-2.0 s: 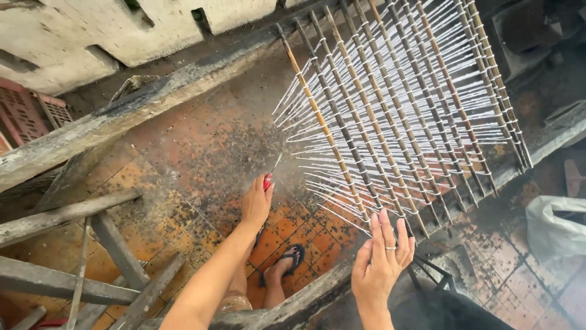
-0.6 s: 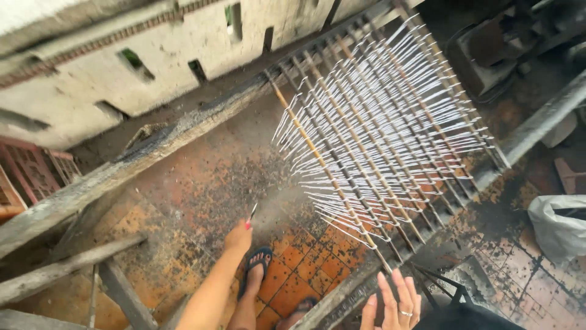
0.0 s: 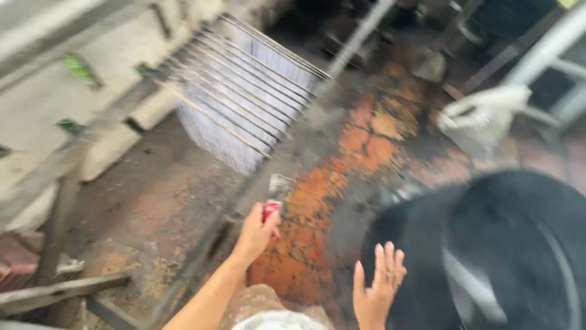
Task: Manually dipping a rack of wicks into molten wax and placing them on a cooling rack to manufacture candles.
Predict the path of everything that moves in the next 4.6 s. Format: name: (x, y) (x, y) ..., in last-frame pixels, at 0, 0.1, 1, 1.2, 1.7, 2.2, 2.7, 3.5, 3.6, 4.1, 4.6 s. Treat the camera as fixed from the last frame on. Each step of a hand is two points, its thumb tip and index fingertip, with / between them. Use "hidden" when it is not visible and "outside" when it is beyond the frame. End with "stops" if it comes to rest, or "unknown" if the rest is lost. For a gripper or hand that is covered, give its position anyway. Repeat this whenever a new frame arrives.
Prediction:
red-handled metal scraper: (273, 206) (366, 256) outside (455, 314) (395, 303) (412, 279) (473, 281) outside outside outside outside
left hand: (277, 216)/(275, 214) (369, 269)/(365, 276) outside outside/(478, 327) outside/(433, 314) (443, 307)/(452, 282) (509, 305)/(523, 285) outside outside outside outside
right hand: (359, 264)/(378, 248) (397, 301)/(404, 278) outside outside/(486, 328) (462, 323)/(475, 310) outside outside outside outside outside outside

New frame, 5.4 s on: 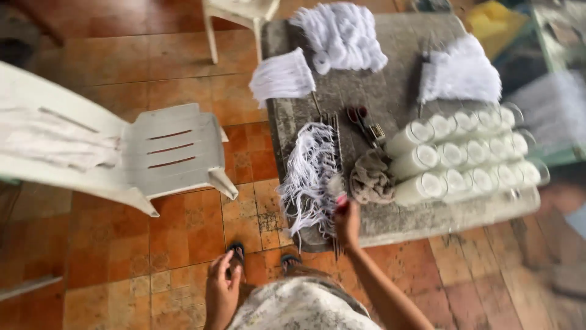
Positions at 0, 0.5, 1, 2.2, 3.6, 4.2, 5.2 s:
red-handled metal scraper: (341, 198) (376, 192) (376, 197) stops
wooden rod with white wicks: hidden hidden hidden hidden (354, 173) (324, 165) (218, 204)
wooden rod with white wicks: hidden hidden hidden hidden (350, 173) (322, 165) (215, 205)
left hand: (238, 270)/(231, 253) (218, 188)/(222, 173) (312, 140)/(310, 136) (343, 115)/(344, 115) (350, 111)/(347, 111) (327, 98)/(325, 99) (218, 109)/(221, 104)
right hand: (338, 210)/(337, 209) (368, 193)/(383, 192) (368, 244)/(370, 246) (359, 242)/(361, 248) (368, 251)/(368, 256) (332, 250)/(328, 247) outside

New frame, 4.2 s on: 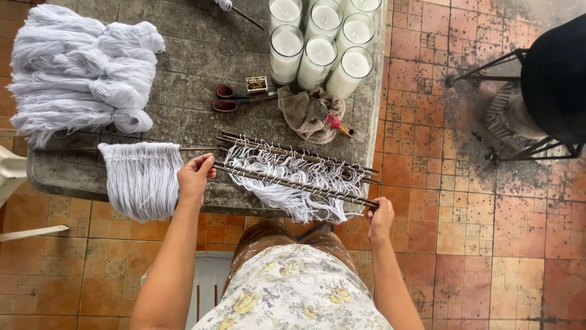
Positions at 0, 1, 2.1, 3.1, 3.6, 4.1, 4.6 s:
red-handled metal scraper: (331, 121) (331, 121) (331, 121) (355, 136) (560, 232) outside outside
wooden rod with white wicks: (295, 183) outside (316, 253) (310, 152) (460, 184) outside outside
wooden rod with white wicks: (295, 186) outside (316, 256) (310, 156) (458, 187) outside outside
left hand: (212, 158)/(210, 157) outside (216, 252)/(223, 248) (203, 148)/(212, 152) (381, 155)/(378, 157) (561, 150)/(545, 154) outside
right hand: (380, 200)/(376, 201) outside (434, 245)/(431, 247) (357, 155)/(364, 148) (567, 227)/(558, 216) outside outside

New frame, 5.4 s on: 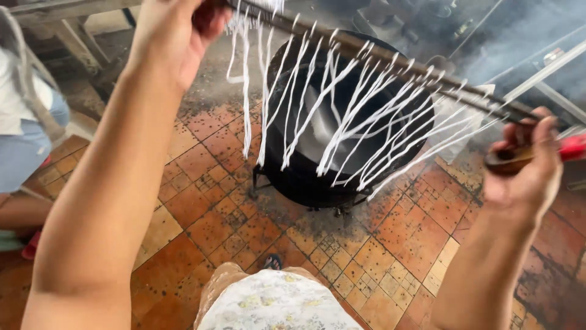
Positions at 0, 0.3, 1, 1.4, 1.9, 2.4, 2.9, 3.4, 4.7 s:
red-handled metal scraper: (563, 149) (524, 74) (363, 170) (354, 180) (373, 170) (353, 176) (353, 177) (368, 169) (274, 104)
wooden rod with white wicks: (375, 55) (397, 7) (297, 102) (291, 116) (307, 102) (295, 117) (294, 117) (289, 104) (293, 104)
wooden rod with white wicks: (375, 61) (398, 23) (299, 126) (292, 140) (311, 127) (296, 139) (294, 139) (292, 127) (295, 139)
left hand: outside outside (263, 53)/(258, 53) (255, 66)/(253, 67) (267, 45)/(270, 47) (256, 69)/(256, 69) (258, 67)/(257, 68) (250, 57)/(249, 60) (285, 89)/(286, 90)
right hand: (548, 122)/(540, 113) (523, 83)/(522, 81) (354, 164)/(352, 167) (343, 173)/(343, 176) (364, 166)/(363, 170) (343, 171)/(342, 173) (340, 172)/(340, 174) (360, 165)/(368, 167) (267, 90)/(288, 87)

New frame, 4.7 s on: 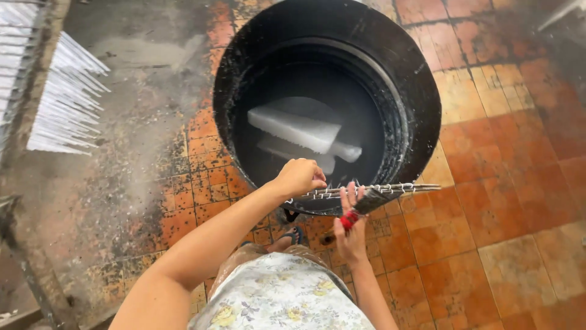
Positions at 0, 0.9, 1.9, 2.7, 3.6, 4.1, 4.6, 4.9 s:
red-handled metal scraper: (351, 218) (334, 196) (337, 196) (339, 187) (286, 147) (278, 170) (285, 142) (308, 123)
wooden rod with white wicks: (353, 190) (360, 29) (327, 97) (346, 86) (348, 66) (368, 39) (377, 25) (376, 20)
wooden rod with white wicks: (353, 194) (340, 202) (342, 200) (342, 199) (348, 202) stops
left hand: (323, 184)/(321, 183) (341, 33)/(339, 30) (314, 97)/(313, 94) (333, 86)/(332, 84) (338, 69)/(338, 65) (351, 40)/(349, 37) (363, 28)/(360, 22) (362, 22)/(359, 17)
right hand: (332, 217)/(339, 188) (323, 190)/(333, 172) (323, 190)/(334, 171) (326, 179)/(337, 164) (288, 155)/(287, 148) (281, 180)/(284, 185) (283, 150)/(290, 158) (303, 129)/(298, 132)

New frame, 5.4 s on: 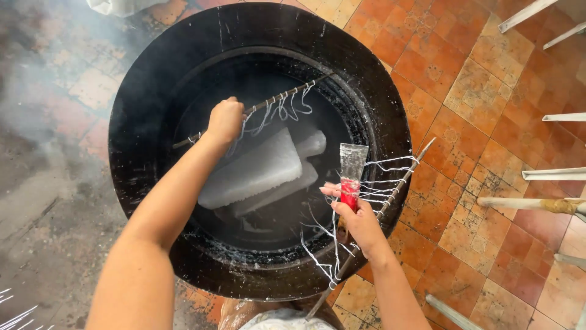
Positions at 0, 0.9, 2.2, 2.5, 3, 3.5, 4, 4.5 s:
red-handled metal scraper: (349, 190) (309, 200) (320, 204) (320, 199) (319, 197) (319, 197) (322, 196) (330, 192)
wooden rod with white wicks: (253, 109) (244, 93) (251, 70) (258, 82) (248, 99) (248, 94) (254, 95) (248, 96)
left hand: (243, 118)/(238, 115) (236, 98)/(229, 102) (240, 77)/(237, 76) (239, 95)/(237, 95) (237, 108)/(229, 105) (236, 101)/(230, 101) (244, 102)/(243, 102) (237, 103)/(233, 101)
right hand: (332, 202)/(325, 188) (306, 215)/(325, 221) (316, 214)/(329, 228) (315, 210)/(328, 221) (312, 208)/(325, 221) (312, 208)/(324, 220) (314, 205)/(311, 199) (320, 198)/(317, 188)

